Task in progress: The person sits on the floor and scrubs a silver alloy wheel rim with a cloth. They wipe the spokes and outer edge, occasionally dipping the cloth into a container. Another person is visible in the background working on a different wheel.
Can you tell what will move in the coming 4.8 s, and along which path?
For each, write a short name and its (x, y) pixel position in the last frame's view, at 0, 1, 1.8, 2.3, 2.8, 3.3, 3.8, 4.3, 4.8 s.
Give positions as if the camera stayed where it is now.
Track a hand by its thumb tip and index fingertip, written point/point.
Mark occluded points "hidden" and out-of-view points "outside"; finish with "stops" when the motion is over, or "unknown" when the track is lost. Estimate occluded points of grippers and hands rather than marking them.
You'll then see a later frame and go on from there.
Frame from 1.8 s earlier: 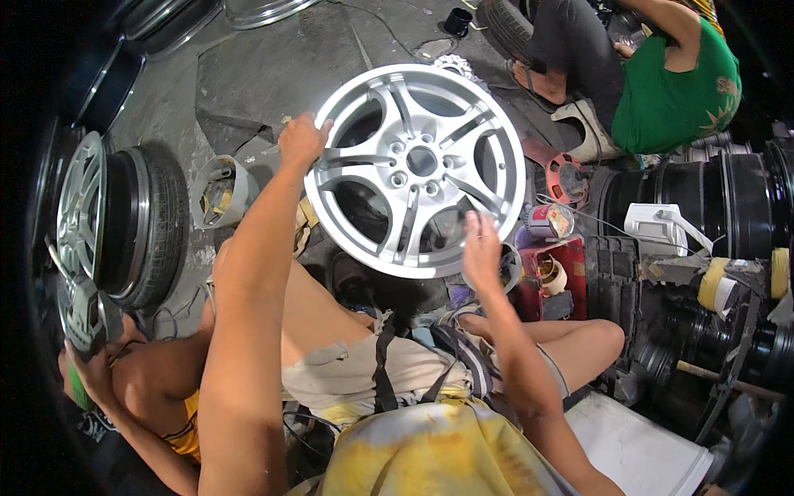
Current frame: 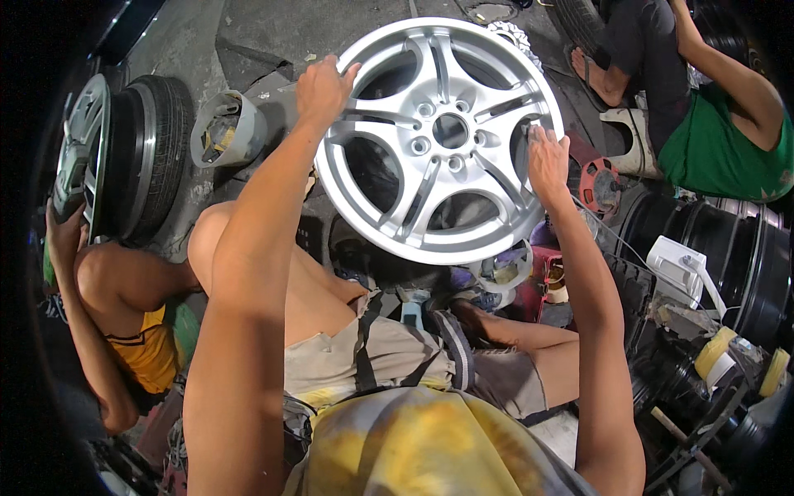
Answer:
gray sandpaper piece: (533, 128) (533, 148) (536, 132) (536, 130) (538, 135) (539, 138) (537, 129) (537, 129) (538, 140)

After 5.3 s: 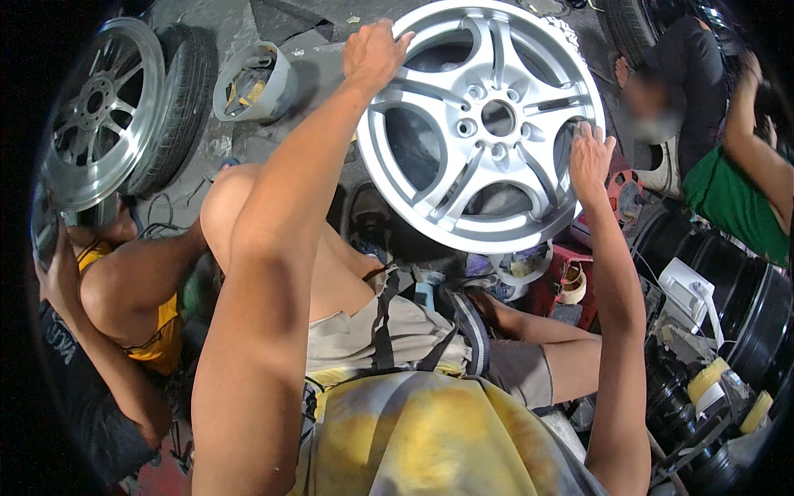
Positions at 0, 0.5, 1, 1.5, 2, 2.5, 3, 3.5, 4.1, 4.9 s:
small beige cloth: hidden hidden hidden (563, 127) (573, 125) (570, 126) (568, 127) (572, 119) (582, 166) (448, 288)
gray sandpaper piece: (579, 128) (576, 139) (580, 134) (612, 255) (610, 260) (613, 273) (601, 270) (601, 270) (588, 261) (515, 223)
left hand: (414, 35)/(387, 35) (412, 37)/(387, 37) (414, 34)/(387, 30) (555, 109)/(556, 112) (567, 142)/(573, 136) (548, 134)/(541, 135) (559, 132)/(572, 120) (567, 124)/(568, 117) (579, 166)/(585, 164) (447, 283)/(440, 274)
right hand: (582, 146)/(583, 129) (581, 157)/(581, 147) (580, 154)/(580, 147) (612, 263)/(614, 252) (608, 277)/(611, 264) (610, 284)/(615, 271) (597, 282)/(602, 270) (599, 281)/(601, 272) (593, 272)/(592, 266) (496, 236)/(501, 226)

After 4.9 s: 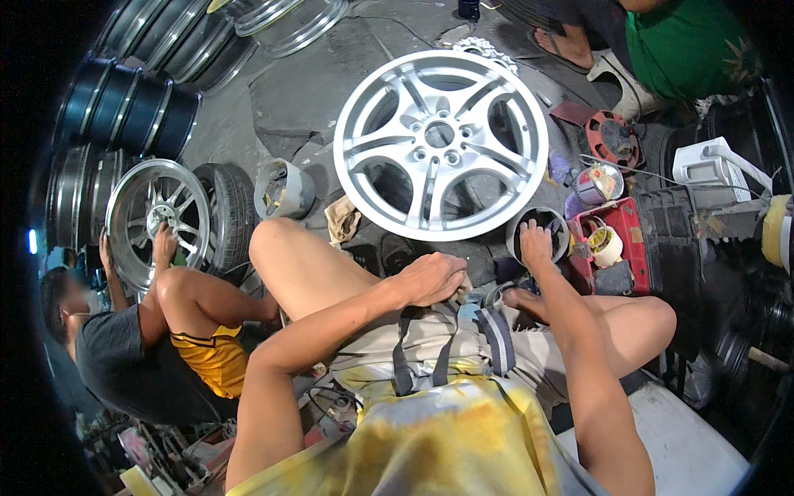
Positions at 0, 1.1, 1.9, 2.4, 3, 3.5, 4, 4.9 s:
small beige cloth: (464, 284) (356, 190) (362, 129) (368, 165) (426, 220) (461, 221) (497, 222) hidden
left hand: (459, 279)/(454, 275) (350, 171)/(340, 163) (358, 107)/(337, 116) (360, 168)/(361, 162) (451, 249)/(455, 236) (475, 229)/(468, 228) (500, 204)/(488, 211) (540, 186)/(534, 193)
right hand: (525, 243)/(525, 232) (526, 231)/(528, 224) (533, 238)/(540, 229) (538, 223)/(544, 228) (529, 228)/(534, 230) (528, 232)/(534, 234) (535, 230)/(539, 231) (552, 206)/(541, 195)

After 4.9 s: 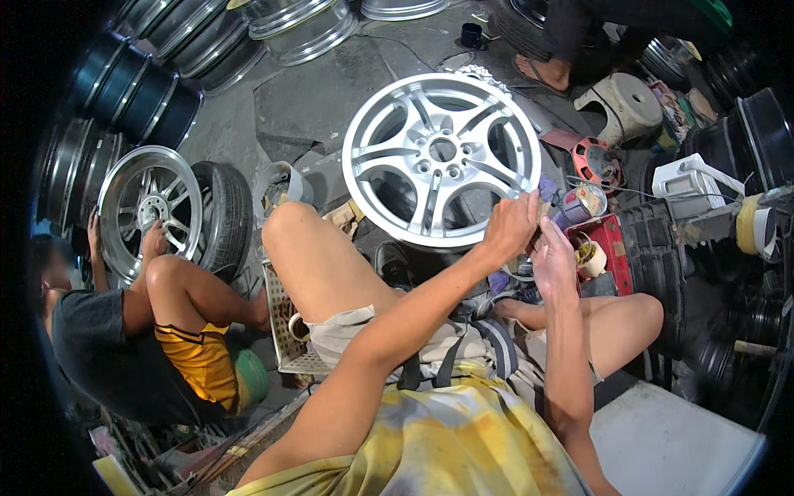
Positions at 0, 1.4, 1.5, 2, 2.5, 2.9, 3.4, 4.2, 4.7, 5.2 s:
silver five-spoke alloy wheel rim: (442, 157) (443, 168) (449, 171) (450, 180) stops
small beige cloth: hidden hidden hidden (419, 216) (392, 171) (361, 121) (342, 112) (352, 114) (363, 124) (374, 131)
gray sandpaper piece: hidden (519, 222) (539, 203) (519, 172) (451, 208) (436, 197) (438, 199) (438, 203) (440, 206) (440, 200)
left hand: (536, 198)/(529, 206) (381, 170)/(378, 165) (393, 193)/(386, 187) (411, 218)/(423, 201) (397, 224)/(405, 220) (360, 126)/(368, 121) (347, 120)/(356, 119) (361, 122)/(365, 121) (364, 128)/(372, 127) (374, 137)/(380, 136)
right hand: (546, 217)/(536, 208) (519, 208)/(511, 217) (540, 191)/(533, 197) (519, 165)/(514, 169) (450, 217)/(450, 207) (435, 210)/(434, 194) (437, 216)/(435, 202) stops

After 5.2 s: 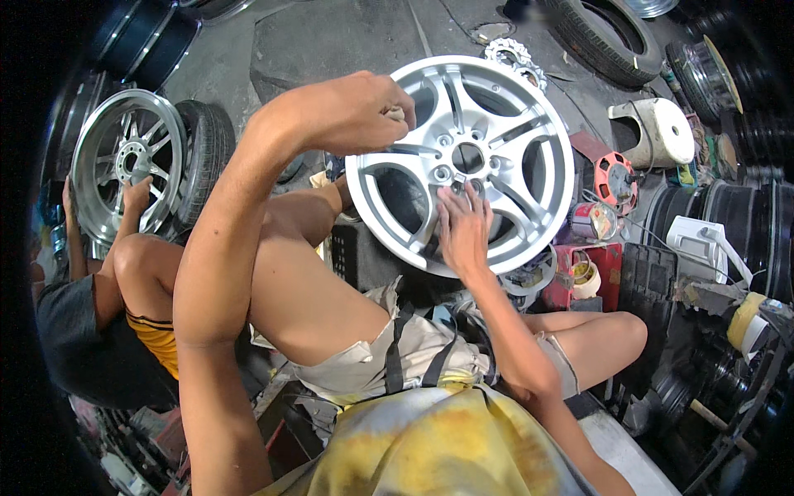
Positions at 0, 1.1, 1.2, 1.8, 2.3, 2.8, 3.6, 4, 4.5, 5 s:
small beige cloth: (395, 114) (390, 103) (384, 109) (379, 104) (379, 88) (371, 88) (376, 100) (377, 97) (370, 92) (370, 98)
left hand: (393, 124)/(399, 119) (389, 120)/(392, 116) (386, 120)/(389, 117) (382, 110)/(389, 108) (382, 99)/(389, 97) (376, 102)/(384, 98) (382, 115)/(389, 101) (388, 119)/(393, 103) (388, 119)/(394, 99) (380, 124)/(386, 101)

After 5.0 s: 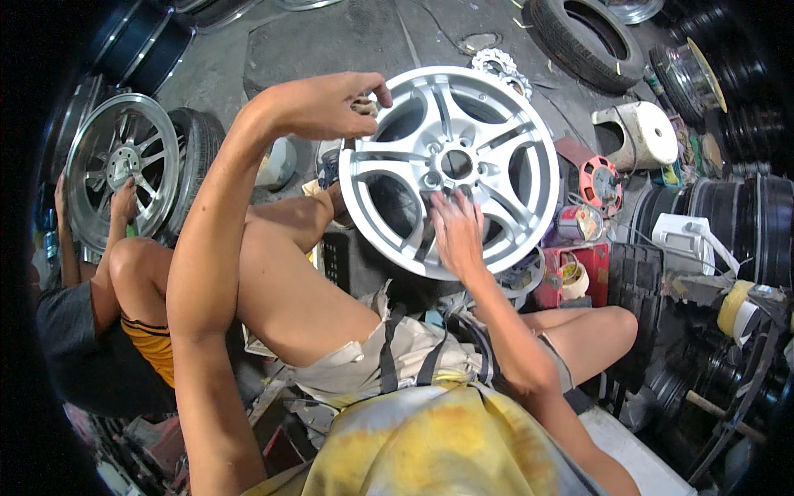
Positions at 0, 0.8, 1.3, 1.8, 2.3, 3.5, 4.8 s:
small beige cloth: (363, 105) (368, 117) (416, 166) hidden hidden hidden hidden
gray sandpaper piece: (445, 195) (444, 190) (452, 217) (485, 228) (480, 228) (442, 206) (408, 208)
left hand: (373, 131)/(379, 109) (374, 143)/(381, 124) (418, 176)/(422, 153) (417, 242)/(434, 218) (417, 226)/(428, 195) (417, 323)/(411, 321) (435, 347)/(430, 346)
right hand: (437, 217)/(435, 201) (433, 215)/(432, 196) (451, 220)/(448, 214) (496, 213)/(500, 227) (473, 224)/(479, 219) (438, 214)/(437, 203) (423, 219)/(413, 202)

